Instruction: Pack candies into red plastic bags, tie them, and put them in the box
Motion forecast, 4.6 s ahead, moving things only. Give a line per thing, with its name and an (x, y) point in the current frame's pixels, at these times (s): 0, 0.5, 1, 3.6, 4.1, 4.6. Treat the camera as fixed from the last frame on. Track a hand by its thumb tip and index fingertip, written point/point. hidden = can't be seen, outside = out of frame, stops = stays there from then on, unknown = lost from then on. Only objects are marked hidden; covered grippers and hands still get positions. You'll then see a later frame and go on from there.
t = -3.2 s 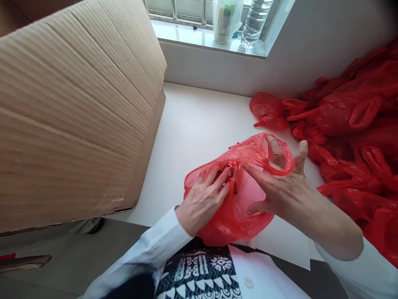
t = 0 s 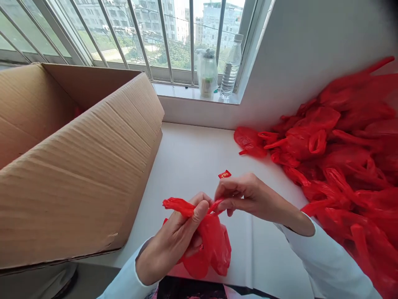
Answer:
red plastic bag of candies: (208, 241) (202, 229) (187, 238) hidden hidden hidden
red plastic bag of candies: hidden hidden hidden (354, 248) (345, 254) (224, 214)
left hand: (208, 203)/(212, 219) (199, 235)/(203, 247) (184, 232)/(186, 230) unknown
right hand: (220, 208)/(215, 202) (217, 220)/(199, 216) (219, 201)/(208, 201) (337, 220)/(353, 202) (362, 258)/(370, 269) (214, 199)/(218, 204)

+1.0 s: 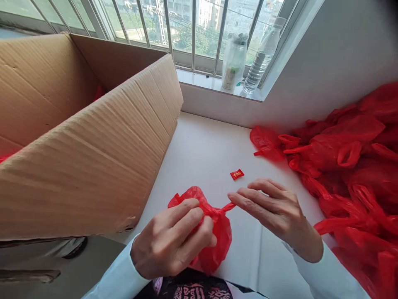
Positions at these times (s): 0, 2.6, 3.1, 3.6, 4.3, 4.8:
red plastic bag of candies: hidden (378, 272) (362, 275) (238, 212) (194, 187) (185, 182)
black and clear pen: (321, 231) (321, 231) (321, 231) (321, 231) (318, 241) (321, 243)
right hand: (244, 201)/(232, 198) (363, 241)/(386, 224) (386, 285)/(391, 296) (233, 196)/(235, 202) (325, 242)/(323, 245) (292, 240)/(293, 243)

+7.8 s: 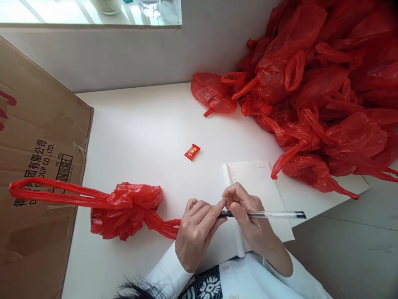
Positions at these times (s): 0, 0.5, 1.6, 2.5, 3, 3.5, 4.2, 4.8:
red plastic bag of candies: (126, 210) (126, 210) (136, 220) (132, 226) (143, 231) outside (154, 224) (156, 219)
black and clear pen: (264, 214) (272, 218) (233, 200) stops
left hand: (224, 218)/(228, 206) (241, 250)/(230, 215) (61, 280)/(66, 287) (76, 280)/(78, 290) outside/(75, 287) unknown
right hand: (229, 204)/(223, 204) (236, 198)/(214, 193) (134, 215)/(142, 223) (112, 241)/(129, 241) (134, 241)/(122, 238) (178, 225)/(177, 188) (172, 224)/(162, 217) (163, 195)/(172, 207)

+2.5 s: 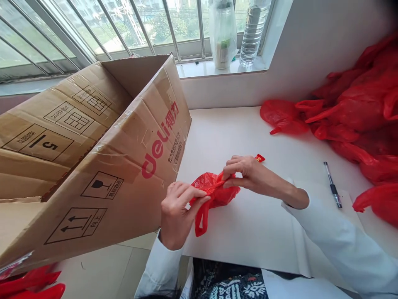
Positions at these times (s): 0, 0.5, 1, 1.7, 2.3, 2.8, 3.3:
red plastic bag of candies: (214, 189) (220, 196) (213, 223) (228, 194) (224, 195) stops
small red wrapped candy: (260, 158) (260, 158) (260, 158) (260, 158) (260, 158) (260, 158) (268, 162)
left hand: (208, 193)/(207, 199) (214, 210)/(212, 194) (194, 269)/(198, 264) (202, 256)/(206, 254) (213, 237)/(204, 242) (214, 222)/(206, 232) (215, 233)/(211, 239)
right hand: (222, 184)/(230, 189) (230, 190)/(224, 186) (277, 182)/(284, 157) (248, 195)/(244, 186) (242, 174)/(247, 185) (228, 199)/(213, 199) (261, 163)/(257, 163)

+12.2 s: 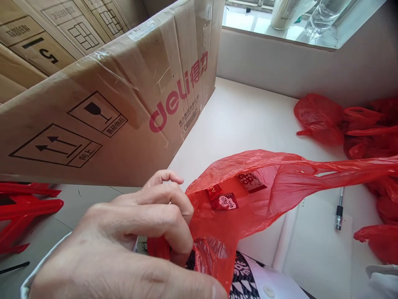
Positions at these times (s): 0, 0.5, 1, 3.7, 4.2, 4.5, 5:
red plastic bag of candies: (233, 199) (226, 197) (222, 195) (231, 189) (225, 194) (240, 193) hidden
left hand: outside (188, 289)/(213, 296) (185, 283)/(211, 292) (192, 283)/(221, 293) (183, 282)/(195, 281) unknown

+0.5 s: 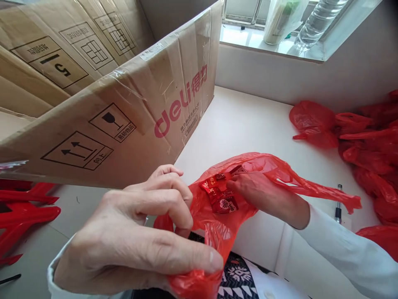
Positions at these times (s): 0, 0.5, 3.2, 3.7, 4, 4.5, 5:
red plastic bag of candies: (227, 198) (223, 196) (231, 188) (226, 195) (239, 191) (256, 206) (259, 208)
left hand: (194, 278)/(217, 278) (191, 275)/(215, 276) (198, 271)/(224, 276) (190, 269)/(200, 268) (178, 288)/(172, 275) unknown
right hand: (235, 186)/(237, 197) (217, 178)/(215, 171) unknown

